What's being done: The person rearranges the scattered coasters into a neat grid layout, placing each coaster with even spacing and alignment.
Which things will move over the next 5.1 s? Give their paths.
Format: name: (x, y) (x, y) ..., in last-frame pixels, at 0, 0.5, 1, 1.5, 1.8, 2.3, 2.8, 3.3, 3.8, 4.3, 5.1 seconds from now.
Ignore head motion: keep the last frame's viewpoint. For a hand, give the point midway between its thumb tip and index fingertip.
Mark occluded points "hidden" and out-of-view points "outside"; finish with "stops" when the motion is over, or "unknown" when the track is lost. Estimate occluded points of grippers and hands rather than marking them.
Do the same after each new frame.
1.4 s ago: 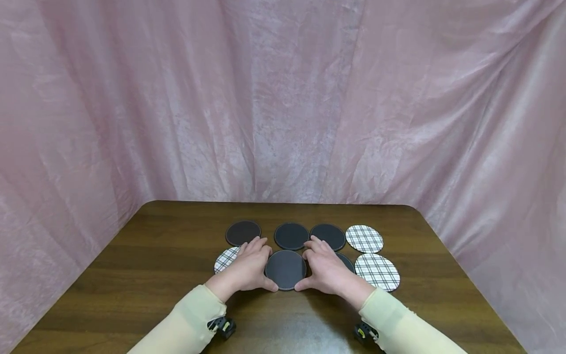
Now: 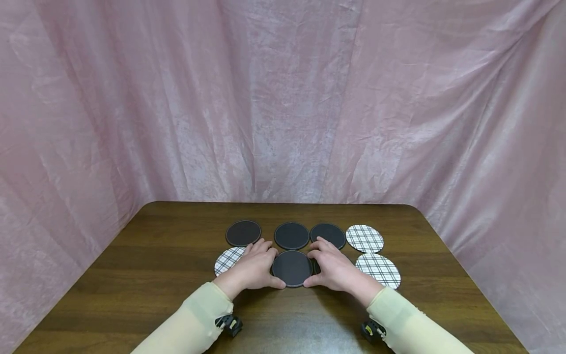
white plaid round coaster: (233, 264) (233, 264) (233, 264) (233, 264) (233, 264) (235, 265) (236, 266) (237, 264) (247, 265) stops
left hand: (279, 269) (268, 259) (239, 259) (225, 264) (223, 265) (223, 268) (223, 271) (225, 269) (234, 271) stops
right hand: (304, 271) (297, 258) (273, 256) (256, 263) (252, 265) (249, 268) (247, 268) (248, 266) (258, 267) (260, 267) (261, 263)

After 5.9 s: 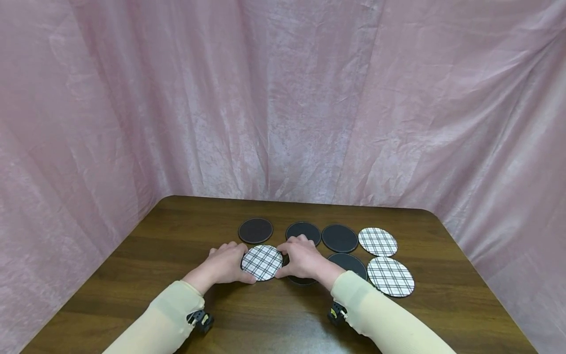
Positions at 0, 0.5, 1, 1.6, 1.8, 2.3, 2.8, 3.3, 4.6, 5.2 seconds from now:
dark brown round coaster: (256, 231) (256, 231) (256, 231) (256, 231) (256, 231) (256, 231) (256, 231) (256, 231) (265, 229) (268, 232)
left hand: (249, 268) (250, 268) (247, 252) (243, 232) (242, 230) (242, 232) (244, 234) (244, 234) (254, 232) (257, 234)
right hand: (273, 263) (275, 264) (279, 251) (277, 228) (275, 227) (272, 229) (268, 231) (267, 233) (273, 229) (277, 231)

